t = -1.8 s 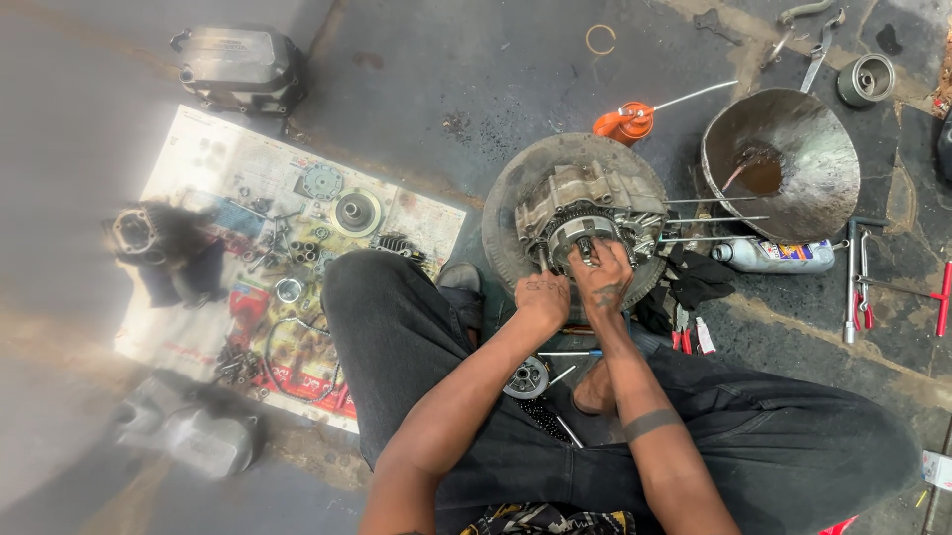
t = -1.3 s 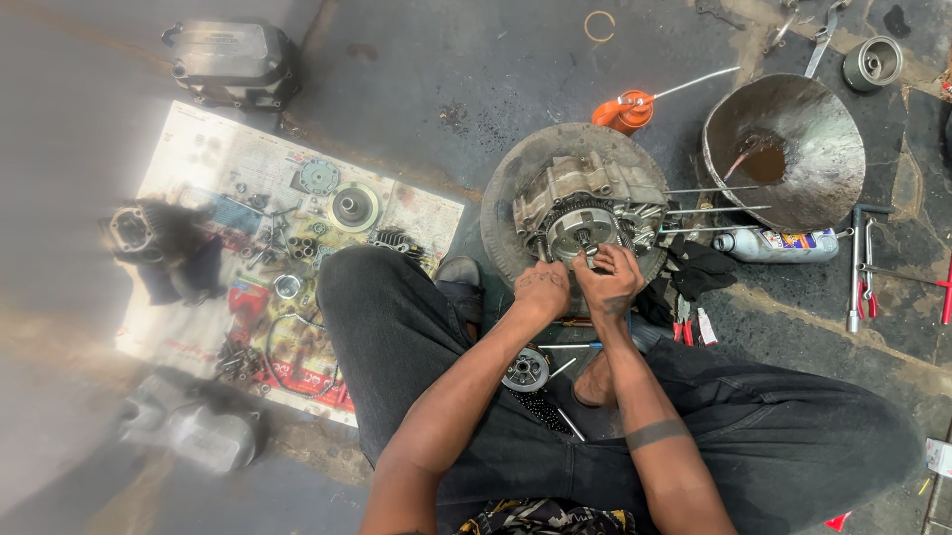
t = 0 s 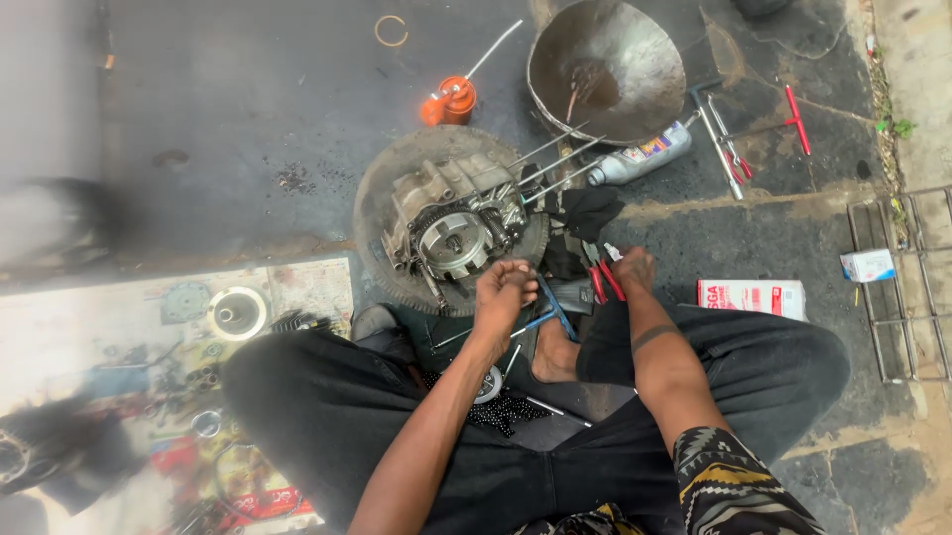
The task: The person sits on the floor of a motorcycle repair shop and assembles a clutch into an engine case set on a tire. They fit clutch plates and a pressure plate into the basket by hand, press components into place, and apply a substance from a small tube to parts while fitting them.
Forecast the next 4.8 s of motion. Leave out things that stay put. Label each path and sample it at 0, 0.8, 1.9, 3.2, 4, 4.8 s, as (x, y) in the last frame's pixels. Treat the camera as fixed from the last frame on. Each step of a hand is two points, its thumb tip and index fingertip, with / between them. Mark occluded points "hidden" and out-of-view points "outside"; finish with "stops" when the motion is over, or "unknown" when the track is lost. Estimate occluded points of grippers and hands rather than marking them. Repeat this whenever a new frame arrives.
small white sealant tube: (613, 253) (619, 192) (492, 261) (503, 275) (504, 310) (499, 305)
left hand: (522, 269)/(525, 263) (555, 277)/(538, 253) (486, 258)/(476, 247) (505, 272)/(496, 270) (505, 291)/(498, 297) (509, 285)/(505, 284)
right hand: (618, 252)/(623, 246) (621, 190)/(627, 167) (506, 273)/(508, 255) (518, 271)/(517, 273) (516, 291)/(518, 287) (522, 288)/(511, 274)

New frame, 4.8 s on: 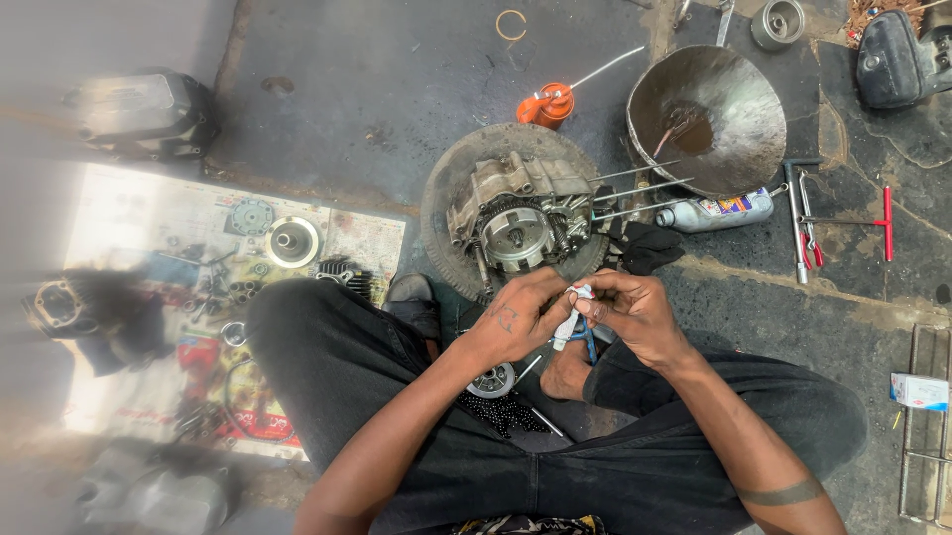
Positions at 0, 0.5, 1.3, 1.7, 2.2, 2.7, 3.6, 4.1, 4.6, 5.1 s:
small white sealant tube: (570, 318) (571, 317) (574, 321) (572, 322) (565, 311) (560, 336) (472, 326) stops
left hand: (576, 301)/(569, 300) (580, 300)/(571, 307) (584, 299)/(585, 303) (583, 298)/(585, 299) (574, 291)/(572, 306) (561, 318)/(552, 322) (453, 312)/(446, 308) (538, 260)/(516, 244) (524, 252)/(501, 242) (519, 250)/(501, 238)
right hand: (583, 309)/(575, 291) (587, 307)/(584, 286) (590, 313)/(586, 287) (587, 315)/(585, 289) (584, 314)/(584, 282) (616, 310)/(628, 281) (619, 277)/(631, 248) (621, 259)/(633, 234) (643, 277)/(662, 249) (651, 275)/(669, 249)

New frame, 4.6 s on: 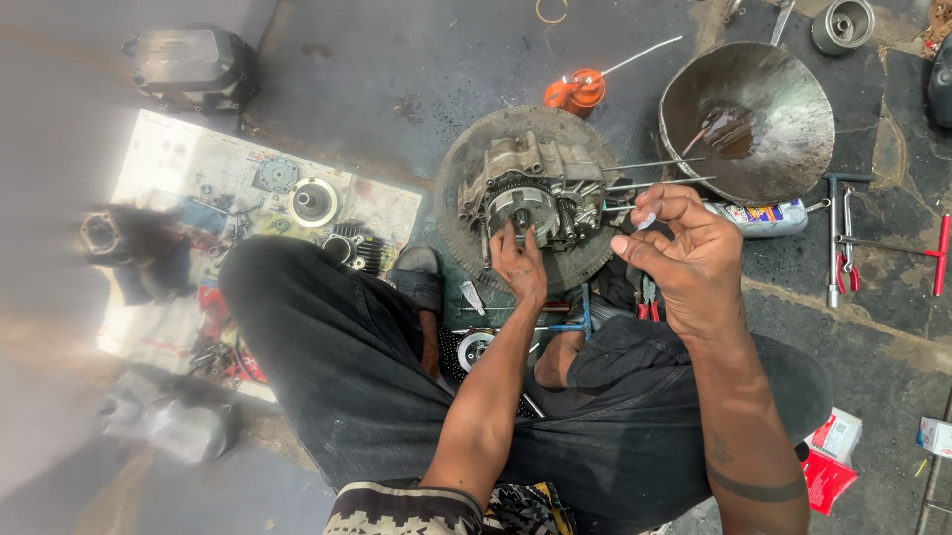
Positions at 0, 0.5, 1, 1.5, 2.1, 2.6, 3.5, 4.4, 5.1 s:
small metal washer: (521, 230) (520, 228) (519, 230) (555, 243) (537, 267) (533, 265) (526, 257) (534, 272) (538, 263)
left hand: (531, 230)/(511, 218) (526, 227)/(511, 214) (529, 222)/(509, 217) (560, 250)/(549, 234) (530, 287)/(533, 258) (528, 281)/(531, 255) (519, 270)/(524, 247) (519, 276)/(536, 263) (533, 277)/(535, 252)
right hand: (618, 248)/(636, 222) (624, 246)/(642, 221) (619, 242)/(634, 220) (605, 257)/(612, 229) (538, 318)/(538, 268) (532, 314)/(533, 265) (530, 305)/(535, 272) (526, 320)/(532, 276) (521, 333)/(536, 274)

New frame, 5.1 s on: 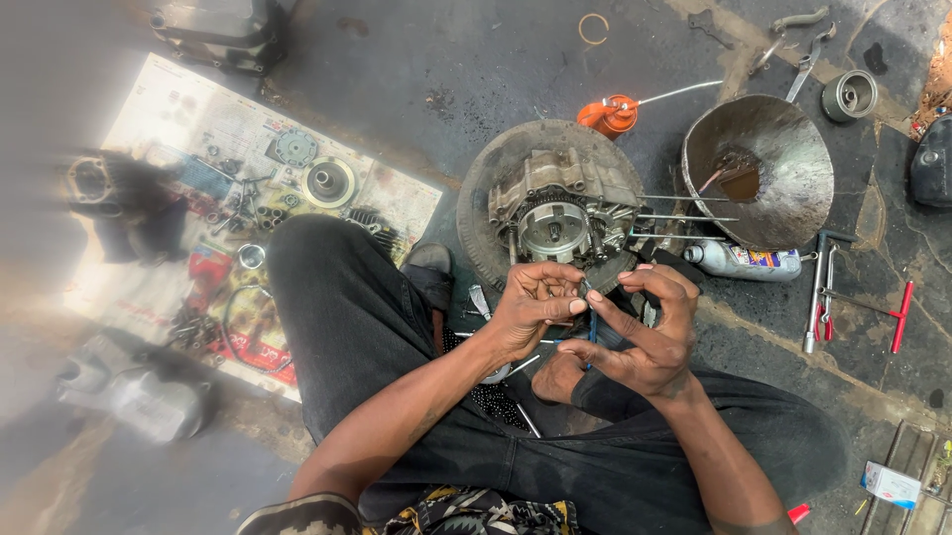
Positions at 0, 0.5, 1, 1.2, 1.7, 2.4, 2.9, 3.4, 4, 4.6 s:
small metal washer: (583, 290) (570, 272) (552, 257) (547, 250) (543, 234) (544, 231) stops
left hand: (577, 303)/(580, 279) (571, 287)/(567, 264) (565, 260)/(549, 248) (558, 250)/(539, 241) (553, 234)/(532, 227) (554, 232)/(534, 219) (537, 235)/(530, 220) (542, 234)/(537, 220) stops
right hand: (564, 358)/(590, 302) (646, 335)/(668, 287) (911, 341)/(842, 282) (933, 366)/(859, 290) (874, 339)/(820, 278) (793, 331)/(769, 262) (772, 324)/(760, 259) (752, 318)/(747, 250) (739, 319)/(739, 247) (708, 311)/(714, 243)

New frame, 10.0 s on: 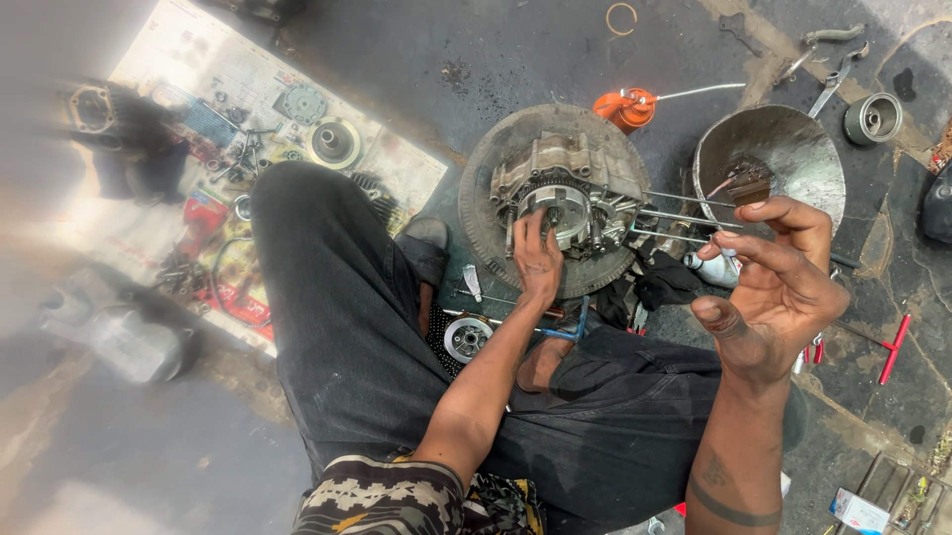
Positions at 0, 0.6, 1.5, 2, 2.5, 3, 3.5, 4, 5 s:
left hand: (551, 232)/(543, 209) (550, 233)/(550, 207) (539, 241)/(549, 208) (540, 235)/(536, 211) (519, 228)/(505, 215) (414, 182)/(396, 168) (411, 194)/(386, 174) (559, 240)/(546, 220) (546, 232)/(543, 213)
right hand: (696, 306)/(720, 242) (695, 306)/(715, 245) (710, 305)/(735, 241) (719, 307)/(743, 239) (710, 300)/(734, 235) (658, 280)/(682, 229) (669, 275)/(694, 218) (706, 297)/(733, 227) (745, 325)/(769, 248)

